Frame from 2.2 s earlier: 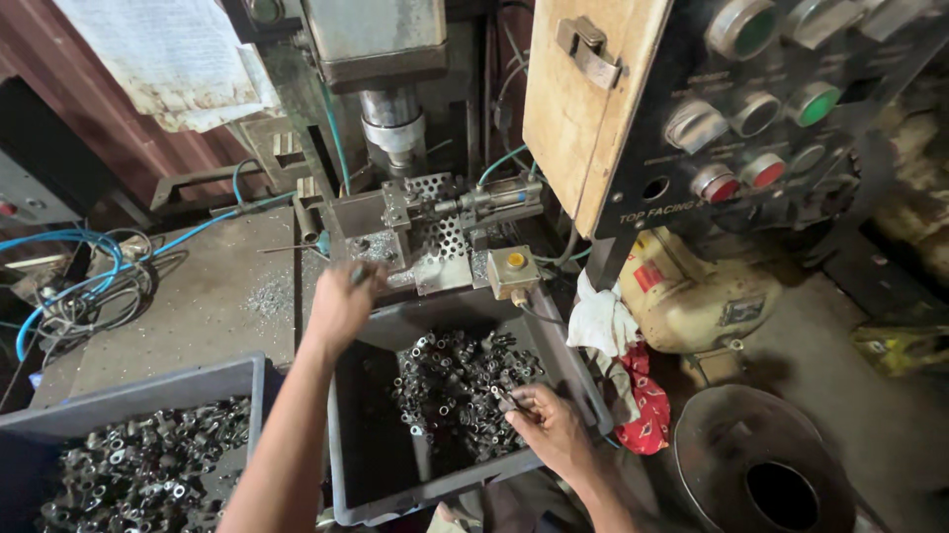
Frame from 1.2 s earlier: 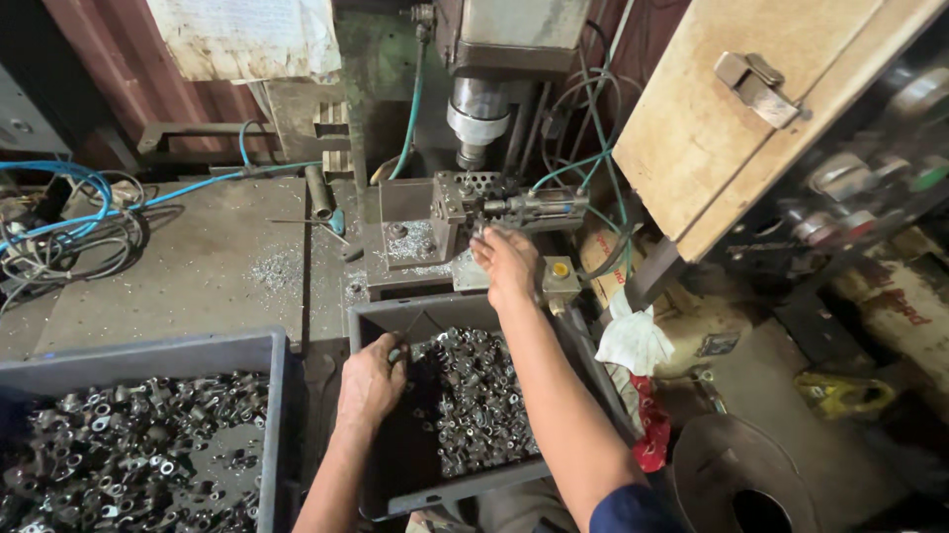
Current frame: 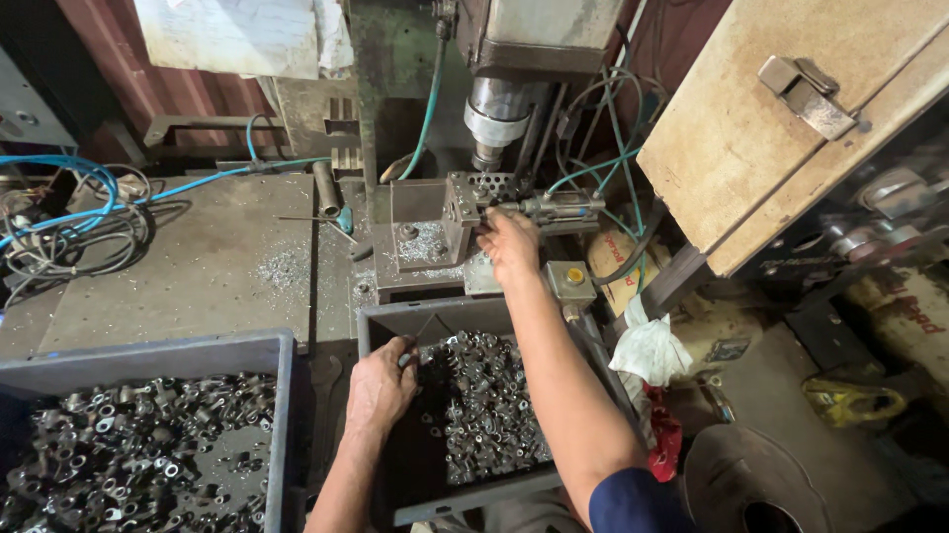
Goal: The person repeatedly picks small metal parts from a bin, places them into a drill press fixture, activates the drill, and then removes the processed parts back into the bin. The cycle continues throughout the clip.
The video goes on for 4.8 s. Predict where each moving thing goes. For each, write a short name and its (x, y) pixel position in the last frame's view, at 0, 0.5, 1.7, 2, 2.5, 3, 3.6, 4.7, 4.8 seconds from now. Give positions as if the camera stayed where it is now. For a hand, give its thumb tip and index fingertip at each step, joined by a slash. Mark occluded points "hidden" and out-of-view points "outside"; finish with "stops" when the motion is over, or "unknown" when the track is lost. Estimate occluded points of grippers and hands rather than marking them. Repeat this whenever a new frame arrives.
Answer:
thin metal pick tool with teal handle: (411, 349) (411, 348) (407, 342) (405, 342) (375, 351) (189, 367) (147, 373) (380, 403) (424, 378)
small metal rocker part: hidden hidden hidden hidden hidden hidden hidden (409, 401) (471, 401)
left hand: (413, 357)/(410, 341) (412, 356)/(409, 344) (409, 349)/(404, 337) (406, 350)/(402, 338) (381, 353)/(381, 338) (192, 378)/(198, 375) (176, 405)/(171, 408) (409, 411)/(400, 394) (456, 421)/(448, 405)
right hand: (493, 210)/(493, 209) (536, 269)/(543, 254) (517, 417)/(527, 378) (496, 438)/(501, 404) (461, 449)/(468, 416) (466, 449)/(471, 420) (472, 451)/(479, 423) (475, 435)/(479, 406) (483, 427)/(486, 401)

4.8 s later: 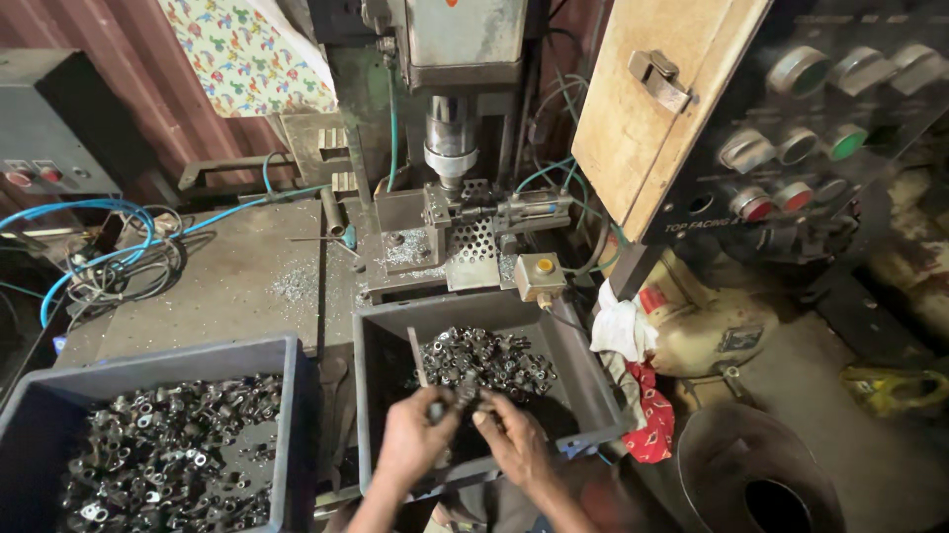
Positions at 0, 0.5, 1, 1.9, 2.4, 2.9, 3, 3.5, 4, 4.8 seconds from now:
thin metal pick tool with teal handle: (421, 373) (440, 390) (448, 395) (435, 370) (439, 344) (430, 292) (430, 281) stops
small metal rocker part: (466, 392) (477, 401) (484, 399) (486, 399) (476, 407) (468, 418) stops
left hand: (452, 411)/(445, 398) (471, 435)/(463, 403) (473, 449)/(471, 407) (443, 397)/(431, 350) (445, 359)/(439, 328) (432, 299)/(430, 285) (432, 291)/(429, 276) (433, 281)/(429, 267) (432, 287)/(428, 273) (429, 288)/(424, 280)
right hand: (478, 416)/(482, 393) (477, 419)/(480, 398) (482, 412)/(480, 400) (486, 412)/(484, 387) (474, 422)/(475, 400) (469, 426)/(471, 406) (468, 426)/(470, 411) stops

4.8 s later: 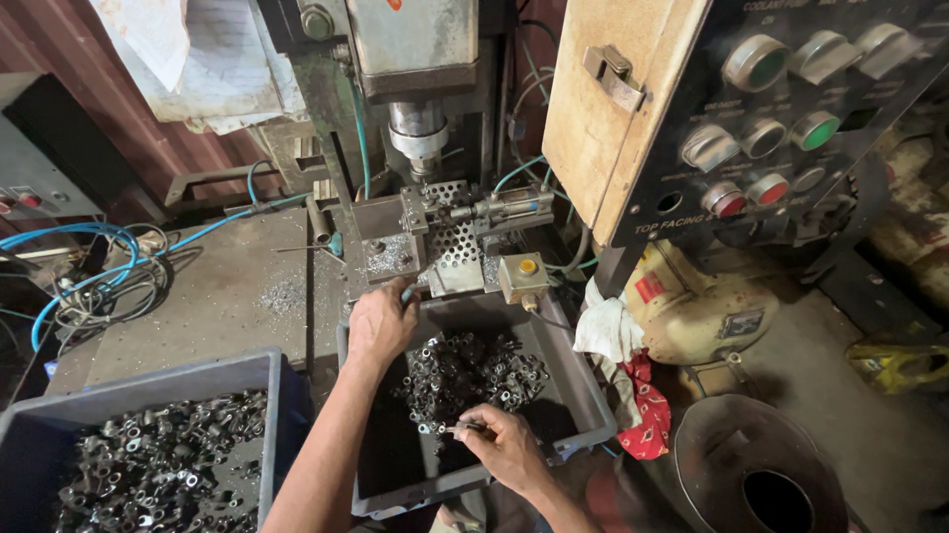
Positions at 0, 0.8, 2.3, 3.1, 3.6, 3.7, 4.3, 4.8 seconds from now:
thin metal pick tool with teal handle: (412, 287) (390, 409) (397, 406) (396, 405) (391, 402) (389, 395) (414, 233) (421, 236)
small metal rocker part: (464, 428) (478, 403) (455, 248) (464, 259) (528, 385) (516, 388) (507, 397) (505, 396)
left hand: (414, 294)/(410, 286) (389, 430)/(394, 405) (398, 430)/(401, 414) (396, 434)/(399, 409) (390, 427)/(394, 402) (388, 413)/(391, 386) (407, 243)/(404, 234) (409, 242)/(408, 239)
right hand: (461, 433)/(461, 423) (484, 407)/(482, 398) (467, 236)/(467, 237) (477, 251)/(478, 250) (539, 391)/(538, 378) (529, 399)/(529, 386) (509, 409)/(510, 396) (508, 409)/(509, 396)

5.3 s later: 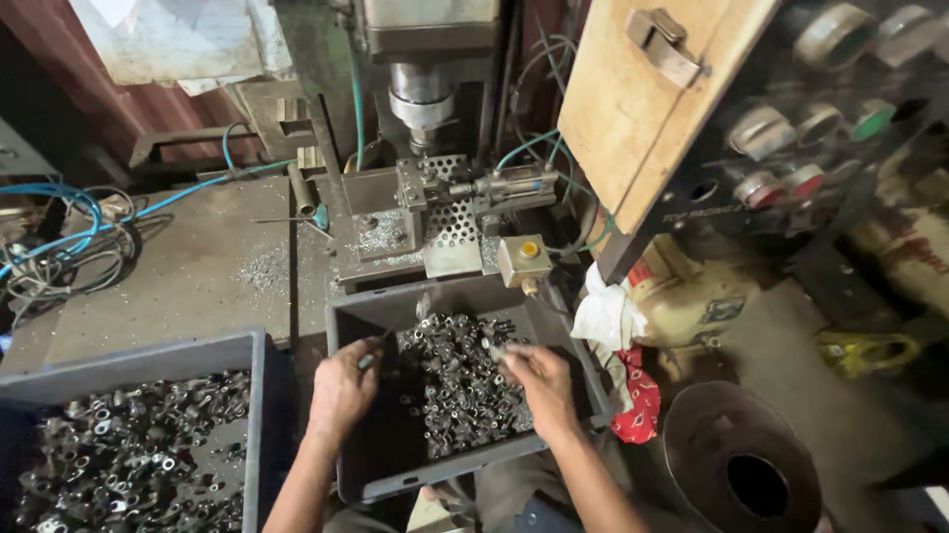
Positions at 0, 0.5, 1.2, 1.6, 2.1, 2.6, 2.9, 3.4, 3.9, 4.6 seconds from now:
thin metal pick tool with teal handle: (372, 352) (388, 351) (392, 351) (393, 350) (390, 339) (184, 386) (155, 411) (107, 452) (101, 447) (114, 441)
small metal rocker part: (497, 352) (454, 209) (448, 199) (431, 189) stops
left hand: (374, 354)/(374, 340) (385, 362)/(387, 338) (391, 365)/(391, 338) (390, 362)/(391, 337) (387, 352)/(387, 329) (197, 388)/(192, 373) (121, 435)/(119, 429) (134, 451)/(129, 444) (137, 450)/(127, 441) (151, 447)/(136, 434)
right hand: (508, 357)/(505, 345) (464, 208)/(466, 207) (461, 194)/(464, 194) (507, 238)/(509, 231) (526, 249)/(537, 244) (540, 380)/(550, 357) (536, 378)/(546, 362) (542, 383)/(552, 365) stops

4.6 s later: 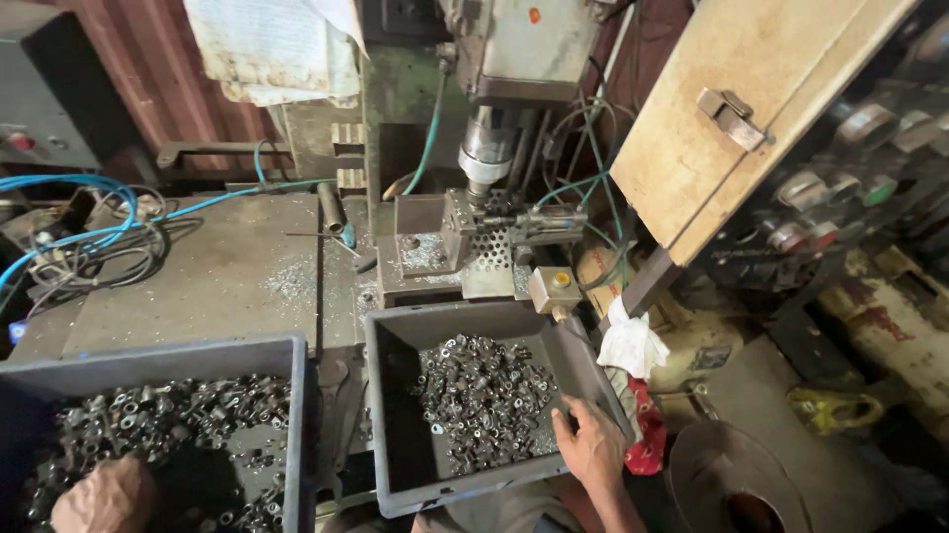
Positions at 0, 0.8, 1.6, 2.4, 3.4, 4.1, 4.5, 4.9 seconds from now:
thin metal pick tool with teal handle: (114, 444) (183, 408) (426, 402) (442, 231) (447, 255) (463, 234) (391, 345) (410, 413)
small metal rocker part: (479, 219) (479, 219) (479, 219) (479, 219) (479, 219) (476, 224) (467, 282) hidden
small metal rocker part: hidden (221, 442) (593, 388) (584, 393) (579, 403) (578, 400) (577, 401) (515, 304)
left hand: (152, 454)/(136, 438) (241, 436)/(224, 416) (413, 454)/(424, 404) (424, 243)/(418, 248) (451, 270)/(445, 265) (446, 238)/(443, 242) (404, 346)/(404, 336) (408, 425)/(413, 397)
right hand: (556, 410)/(565, 396) (535, 409)/(542, 391) (556, 397)/(560, 377) (554, 408)/(561, 393) (557, 406)/(559, 401) (554, 409)/(559, 404) (553, 407)/(557, 404) (516, 313)/(514, 303)

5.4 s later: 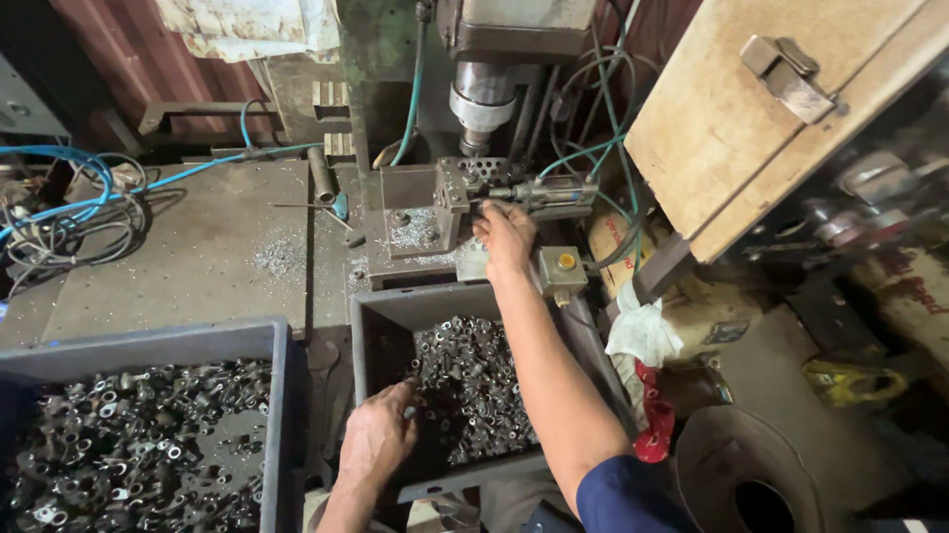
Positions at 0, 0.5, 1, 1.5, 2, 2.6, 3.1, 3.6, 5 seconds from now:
thin metal pick tool with teal handle: (411, 401) (414, 395) (412, 387) (345, 380) (243, 392) (126, 405) (127, 398) hidden (377, 304)
left hand: (409, 416)/(415, 383) (412, 411)/(416, 384) (409, 402)/(414, 372) (343, 389)/(353, 358) (131, 417)/(130, 412) (139, 431)/(133, 417) (146, 431)/(137, 407) unknown
right hand: (488, 202)/(489, 202) (498, 243)/(503, 225) (545, 271)/(559, 246) (545, 388)/(565, 353) (543, 384)/(554, 362) (551, 379)/(560, 360) (552, 373)/(562, 351) (533, 373)/(540, 351) (565, 385)/(572, 366)

